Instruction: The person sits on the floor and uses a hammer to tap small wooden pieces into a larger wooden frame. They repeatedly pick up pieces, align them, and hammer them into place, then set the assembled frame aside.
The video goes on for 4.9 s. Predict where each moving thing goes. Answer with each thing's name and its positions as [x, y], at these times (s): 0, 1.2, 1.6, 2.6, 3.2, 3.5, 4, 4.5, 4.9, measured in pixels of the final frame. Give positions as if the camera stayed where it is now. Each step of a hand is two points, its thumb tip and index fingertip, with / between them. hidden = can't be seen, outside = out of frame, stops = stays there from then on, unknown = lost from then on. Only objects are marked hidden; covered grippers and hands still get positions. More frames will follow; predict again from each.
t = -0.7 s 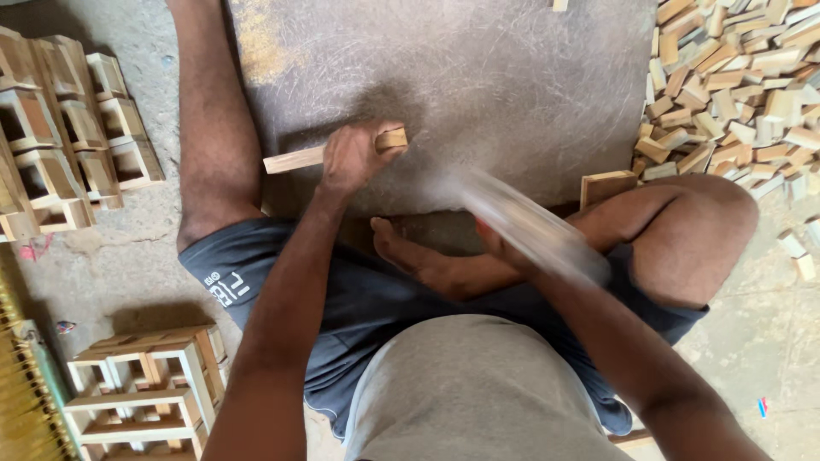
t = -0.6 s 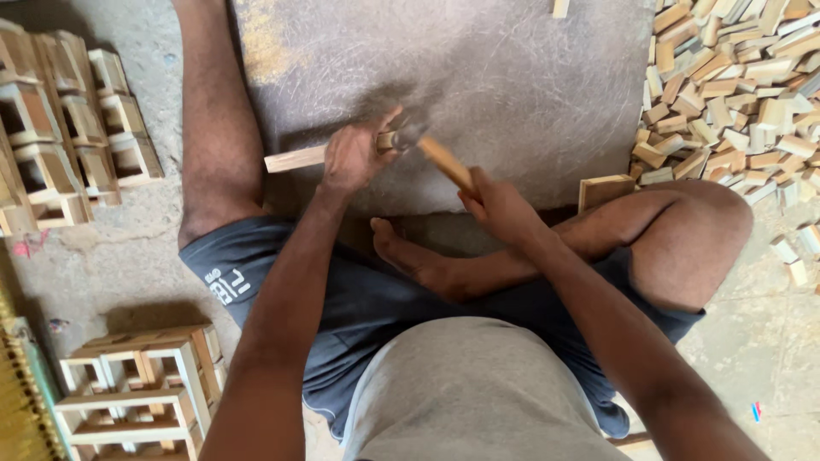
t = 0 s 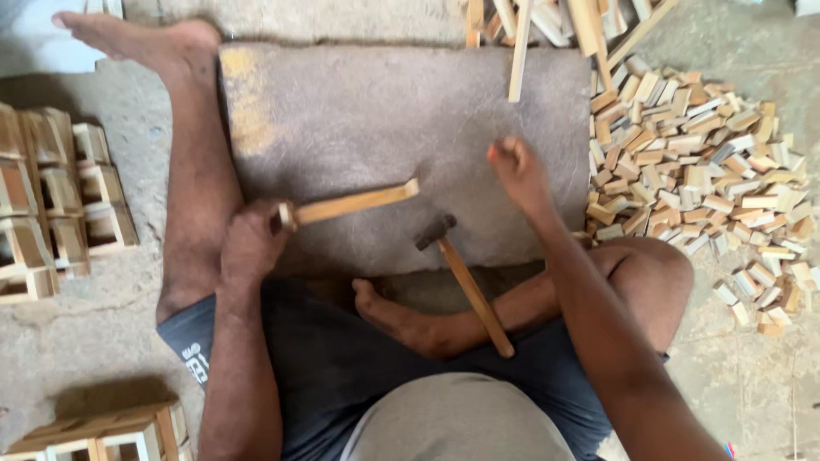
wooden-handled hammer: [466, 282] [460, 276] [459, 275] [543, 193] [511, 216] [495, 218] [499, 219] [461, 228] [642, 288]
pale wooden slat: [520, 49] [323, 188] [336, 203] [334, 201] [327, 205] [341, 201] [342, 198] [344, 199] [349, 192]
left hand: [294, 218]/[289, 202] [388, 178]/[386, 149] [403, 195]/[393, 176] [402, 193]/[397, 160] [388, 168]/[384, 151] [287, 206]/[275, 192] [416, 201]/[410, 182] [413, 200]/[408, 183] [422, 198]/[421, 175]
right hand: [491, 149]/[497, 141] [461, 289]/[463, 272] [464, 281]/[470, 256] [511, 240]/[525, 227] [493, 256]/[495, 249] [486, 254]/[490, 255] [488, 253]/[492, 257] [459, 260]/[460, 265] [545, 277]/[554, 251]

